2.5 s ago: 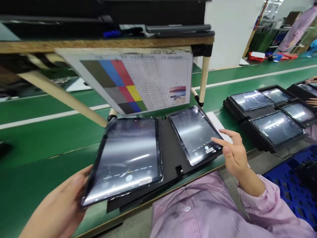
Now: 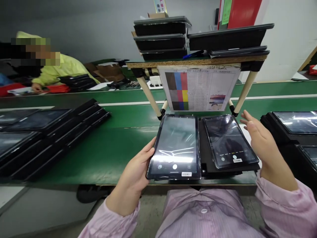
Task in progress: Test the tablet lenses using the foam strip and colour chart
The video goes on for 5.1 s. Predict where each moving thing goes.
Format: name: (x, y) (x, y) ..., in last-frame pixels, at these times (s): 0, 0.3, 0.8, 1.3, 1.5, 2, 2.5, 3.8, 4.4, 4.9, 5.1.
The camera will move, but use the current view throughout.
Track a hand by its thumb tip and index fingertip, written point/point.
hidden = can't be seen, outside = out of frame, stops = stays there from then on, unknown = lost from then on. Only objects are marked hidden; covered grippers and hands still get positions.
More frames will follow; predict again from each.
black tablet: (176, 147) (173, 149) (185, 153) (176, 147) (169, 148) stops
black tablet: (229, 141) (229, 141) (229, 141) (229, 141) (229, 141) (240, 144) (208, 137) (187, 128) (191, 139) (227, 145) (226, 146)
left hand: (158, 149)/(158, 137) (159, 150)/(157, 139) (158, 158)/(154, 148) (159, 145)/(157, 139) (192, 157)/(188, 138) (215, 156)/(208, 143) (191, 160)/(171, 135) (195, 165)/(151, 143) (161, 153)/(158, 140) (201, 142)/(200, 136) (204, 145)/(197, 133)
right hand: (248, 122)/(242, 111) (239, 137)/(230, 130) (214, 139)/(214, 113) (244, 126)/(243, 118) (245, 136)/(242, 133) (252, 130)/(245, 128) (238, 147)/(230, 123) (222, 126)/(200, 125) (241, 135)/(228, 105) (258, 114)/(239, 108) (245, 119)/(235, 113)

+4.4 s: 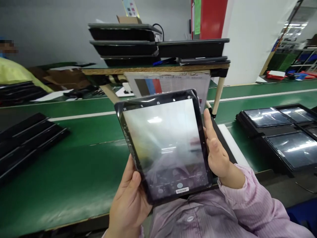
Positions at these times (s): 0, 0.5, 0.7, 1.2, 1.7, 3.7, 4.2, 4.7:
black tablet: (148, 159) (148, 159) (148, 159) (148, 159) (148, 159) (230, 132) (255, 137) (276, 140)
black tablet: (166, 147) (206, 146) (206, 147) (203, 145) (203, 145) (304, 170) hidden hidden
black foam tray: (220, 139) (220, 139) (220, 139) (220, 139) (220, 139) (264, 152) (266, 148) (269, 144)
left hand: (134, 167)/(132, 153) (180, 148)/(181, 141) (184, 150)/(177, 138) (148, 157)/(153, 152) (155, 161)/(161, 155) (209, 137)/(204, 122) (185, 163)/(192, 164) (167, 149)/(170, 149)
right hand: (210, 136)/(200, 108) (229, 114)/(215, 110) (220, 119)/(212, 114) (218, 136)/(205, 132) (219, 144)/(212, 144) (316, 180)/(305, 180) unknown

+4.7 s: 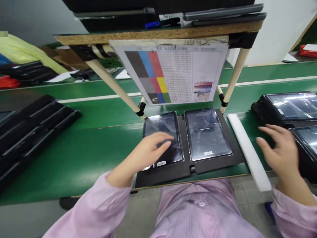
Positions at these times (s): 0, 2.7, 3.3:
white foam strip: (249, 151) (210, 134) (248, 149)
left hand: (170, 141)/(173, 139) (137, 183)/(150, 170) (210, 172)/(216, 162)
right hand: (258, 139)/(258, 130) (225, 139)/(213, 134) (259, 160)/(247, 148)

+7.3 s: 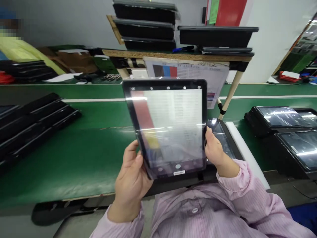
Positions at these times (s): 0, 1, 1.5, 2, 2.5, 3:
black tablet: (167, 128) (181, 144) (181, 144) (181, 144) hidden hidden
black tablet: (220, 138) (220, 138) (224, 144) (193, 125) (183, 120) (183, 121)
left hand: (143, 151)/(141, 138) (174, 162)/(169, 142) (196, 151)/(187, 143) (182, 154)/(163, 132) (188, 157)/(145, 137) (193, 158)/(144, 138)
right hand: (210, 125)/(190, 114) (242, 135)/(231, 132) (227, 127)/(222, 127) (234, 132)/(217, 116) (216, 120)/(194, 122) (215, 120)/(194, 122)

